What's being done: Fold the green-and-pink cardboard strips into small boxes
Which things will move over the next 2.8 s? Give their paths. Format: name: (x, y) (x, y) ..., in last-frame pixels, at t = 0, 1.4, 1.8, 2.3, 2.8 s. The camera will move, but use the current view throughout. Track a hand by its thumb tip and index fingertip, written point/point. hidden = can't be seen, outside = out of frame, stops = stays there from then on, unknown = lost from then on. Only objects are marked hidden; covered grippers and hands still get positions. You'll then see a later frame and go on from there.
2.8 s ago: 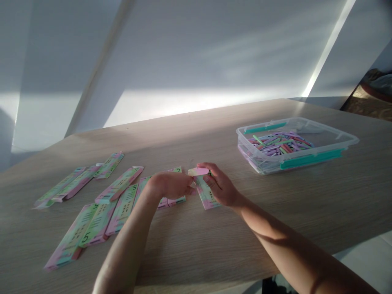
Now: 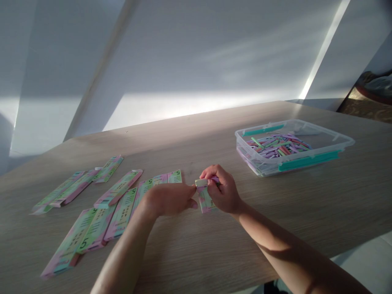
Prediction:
green-and-pink cardboard box: (206, 196) (205, 197) (207, 197) (207, 196) (209, 172)
right hand: (209, 182)/(206, 182) (210, 183)/(203, 184) (208, 188)/(202, 184) (207, 191)/(203, 185) (209, 172)/(209, 166)

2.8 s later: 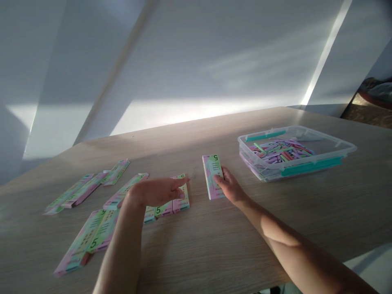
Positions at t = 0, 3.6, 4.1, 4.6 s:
green-and-pink cardboard box: (213, 176) (194, 180) stops
green-and-pink cardboard box: (126, 189) (212, 181) (212, 182) (213, 185)
left hand: (184, 194)/(190, 181) (212, 196)/(204, 198) (214, 195)/(202, 196) unknown
right hand: (213, 176)/(213, 170) (216, 180)/(215, 172) (217, 183)/(218, 172) (216, 183)/(217, 172)

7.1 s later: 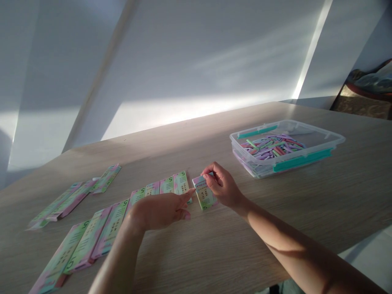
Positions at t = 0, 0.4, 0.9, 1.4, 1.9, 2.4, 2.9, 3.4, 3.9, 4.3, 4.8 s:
green-and-pink cardboard box: (205, 192) (205, 193) (205, 193) (203, 189) (203, 182) (197, 188) (199, 190) (201, 195) stops
right hand: (205, 176)/(204, 178) (206, 179)/(203, 179) (207, 184)/(204, 183) (207, 197)/(201, 180) (206, 180)/(202, 176) (201, 189)/(198, 189) (200, 189)/(196, 174) (206, 185)/(205, 172) (207, 186)/(204, 175) stops

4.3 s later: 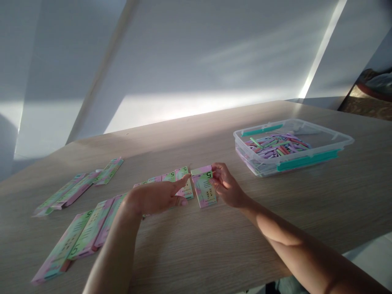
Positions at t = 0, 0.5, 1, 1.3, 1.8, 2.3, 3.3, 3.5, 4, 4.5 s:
green-and-pink cardboard box: (205, 187) (205, 188) (211, 188) (211, 190) (212, 190) (210, 190) (210, 191) (210, 190) (205, 178) (192, 178)
left hand: (189, 200)/(190, 175) (188, 209)/(190, 178) (189, 212)/(195, 178) (187, 210)/(194, 179) (187, 211)/(196, 180) (184, 209)/(196, 179) (184, 211)/(197, 183) (185, 212)/(196, 187) (180, 216)/(194, 192) (179, 222)/(196, 195)
right hand: (210, 180)/(209, 170) (212, 180)/(209, 172) (215, 174)/(213, 166) (214, 178)/(208, 168) (214, 171)/(209, 172) (213, 172)/(210, 174) (214, 184)/(204, 181) (213, 188)/(205, 171) (206, 177)/(207, 166) (190, 203)/(189, 179)

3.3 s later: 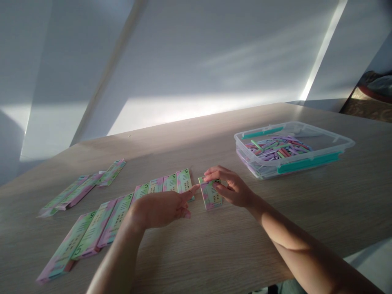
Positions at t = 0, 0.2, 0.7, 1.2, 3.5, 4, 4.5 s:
green-and-pink cardboard box: (184, 180) (184, 180) (184, 180) (184, 180) (144, 187) (153, 185) (150, 194)
green-and-pink cardboard box: (211, 193) (211, 192) (206, 180) (193, 180) (154, 195) stops
green-and-pink cardboard box: (156, 185) (156, 185) (156, 185) (156, 185) (116, 203) (118, 204) (121, 205)
left hand: (186, 213)/(198, 185) (187, 213)/(197, 189) (182, 217)/(195, 194) (181, 223)/(198, 197) unknown
right hand: (215, 185)/(205, 183) (215, 190)/(207, 173) (207, 179)/(208, 168) (191, 204)/(191, 181) (125, 218)/(131, 200) (164, 175)/(165, 168) (158, 191)/(157, 175)

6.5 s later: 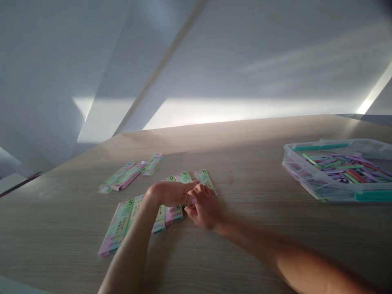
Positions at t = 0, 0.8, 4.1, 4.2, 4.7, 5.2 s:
green-and-pink cardboard box: (186, 180) (180, 195) stops
green-and-pink cardboard box: (205, 181) (203, 182) (189, 191) stops
flat green-and-pink cardboard strip: (115, 177) (115, 177) (225, 178) (228, 180) (232, 182) (232, 182)
flat green-and-pink cardboard strip: (129, 176) (129, 176) (238, 174) (242, 176) (241, 180) (241, 180)
flat green-and-pink cardboard strip: (153, 163) (153, 163) (255, 171) (257, 172) (253, 177) (252, 173)
left hand: (195, 200)/(197, 182) (191, 206)/(200, 188) (235, 231)/(244, 218) (240, 230)/(247, 215) (260, 265)/(264, 240) (267, 283)/(269, 256)
right hand: (187, 207)/(189, 196) (198, 190)/(202, 180) (232, 189)/(224, 182) (237, 188)/(228, 181) (259, 199)/(252, 185) (261, 194)/(261, 180)

